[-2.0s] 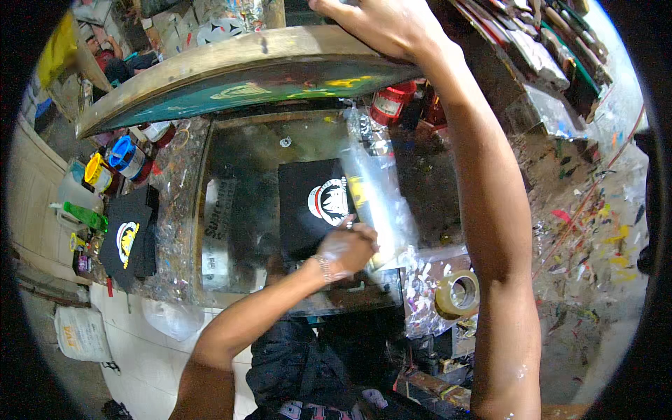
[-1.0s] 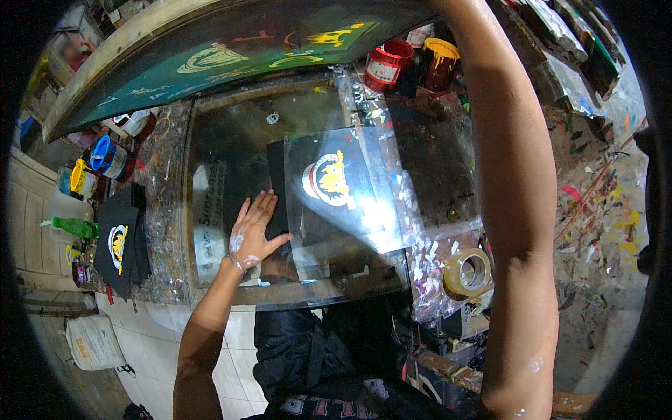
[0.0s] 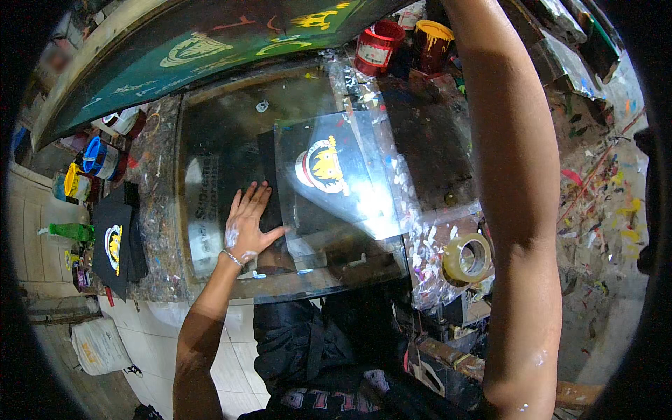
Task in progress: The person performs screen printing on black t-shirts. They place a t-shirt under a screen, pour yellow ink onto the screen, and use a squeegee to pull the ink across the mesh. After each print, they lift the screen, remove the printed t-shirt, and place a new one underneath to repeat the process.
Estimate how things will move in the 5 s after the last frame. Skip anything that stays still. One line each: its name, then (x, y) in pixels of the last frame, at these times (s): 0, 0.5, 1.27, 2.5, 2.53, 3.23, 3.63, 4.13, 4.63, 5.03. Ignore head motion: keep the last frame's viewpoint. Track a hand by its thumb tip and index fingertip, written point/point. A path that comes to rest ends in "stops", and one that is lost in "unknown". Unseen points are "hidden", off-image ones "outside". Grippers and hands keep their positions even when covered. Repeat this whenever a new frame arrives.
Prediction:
wooden screen printing frame: (223, 42) (222, 45) (219, 42) (253, 161) (254, 159) (258, 159) (226, 141) (213, 56) (230, 52) (207, 58)
small squeegee: hidden hidden hidden (328, 150) (326, 140) (335, 204) (328, 139) hidden hidden hidden
clear plastic sheet with yellow print: (333, 178) (333, 178) (355, 175) (398, 154) stops
left hand: (286, 231)/(266, 188) (286, 229)/(265, 187) (338, 185)/(347, 183) (280, 261)/(269, 243) (280, 260)/(270, 242) (279, 259)/(269, 244) (241, 217)/(219, 176) (394, 204)/(389, 181) (330, 225)/(330, 211) (310, 223)/(308, 221)
right hand: outside outside outside (342, 156)/(336, 146) (338, 142)/(332, 133) (346, 207)/(342, 196) (301, 164)/(352, 126) outside outside outside

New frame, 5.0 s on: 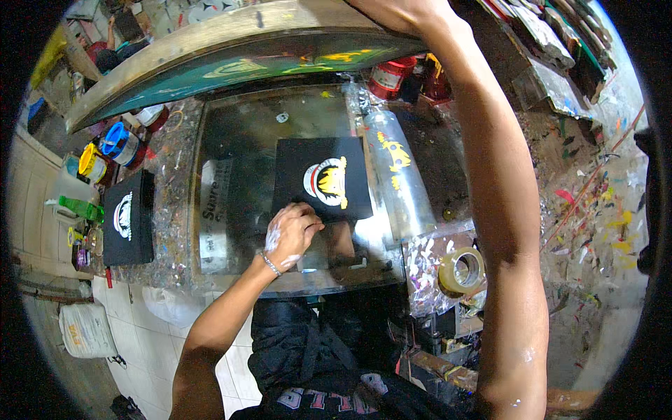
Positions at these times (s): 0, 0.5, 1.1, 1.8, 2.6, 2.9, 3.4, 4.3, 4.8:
wooden screen printing frame: (252, 65) (219, 70) (232, 64) (269, 47) stops
clear plastic sheet with yellow print: (400, 171) (400, 171) (400, 171) (400, 171) (400, 171) (400, 171) (400, 171) (400, 171) (359, 186)
black fabric piece with cartoon print: (322, 180) (262, 239) (113, 229) (134, 207) stops
black fabric piece with cartoon print: hidden (322, 184) (306, 208) (323, 188) (322, 186) (322, 184) (321, 184) (320, 185) (314, 178)
left hand: (318, 227)/(316, 225) (249, 256)/(251, 255) (114, 259)/(107, 256) (327, 222)/(308, 184) (296, 229)/(281, 189) (297, 227)/(281, 187) (295, 227)/(279, 187) (296, 231)/(279, 187) (335, 204)/(327, 191)

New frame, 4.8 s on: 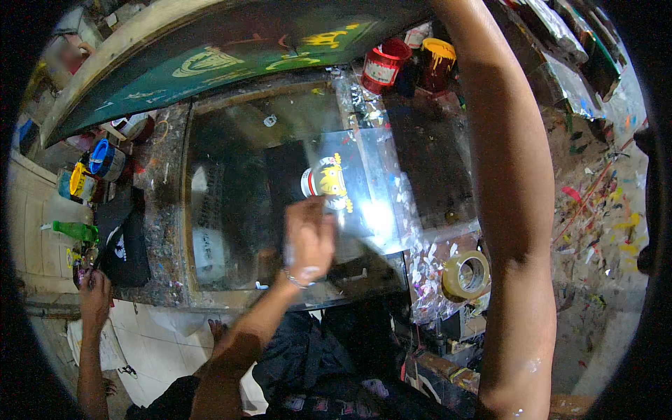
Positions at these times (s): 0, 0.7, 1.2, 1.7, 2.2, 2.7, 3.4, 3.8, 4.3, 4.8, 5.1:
wooden screen printing frame: (235, 55) (254, 173) (259, 174) (262, 173) (263, 171) (222, 118) (234, 75) (190, 81) (212, 69) (222, 56) (228, 49)
small squeegee: hidden (342, 225) (342, 220) (327, 122) (341, 228) (325, 42) hidden hidden hidden hidden hidden
clear plastic sheet with yellow print: (355, 193) (396, 175) stops
black fabric piece with cartoon print: (307, 187) (307, 187) (307, 187) (307, 187) (307, 187) (307, 187) (319, 184) (291, 226) (112, 238) (104, 248) (97, 257)
left hand: (331, 214)/(321, 199) (273, 268)/(259, 248) (280, 275)/(265, 258) (281, 275)/(267, 260) (280, 271)/(266, 256) (352, 212)/(326, 197) (325, 239)/(324, 228) (253, 260)/(252, 254) (103, 276)/(97, 274) (103, 286)/(102, 287) (140, 243)/(130, 241)
right hand: outside (341, 244)/(352, 218) (360, 222)/(354, 211) (337, 124)/(332, 116) (354, 235)/(351, 226) (285, 63)/(356, 51) outside outside outside outside outside

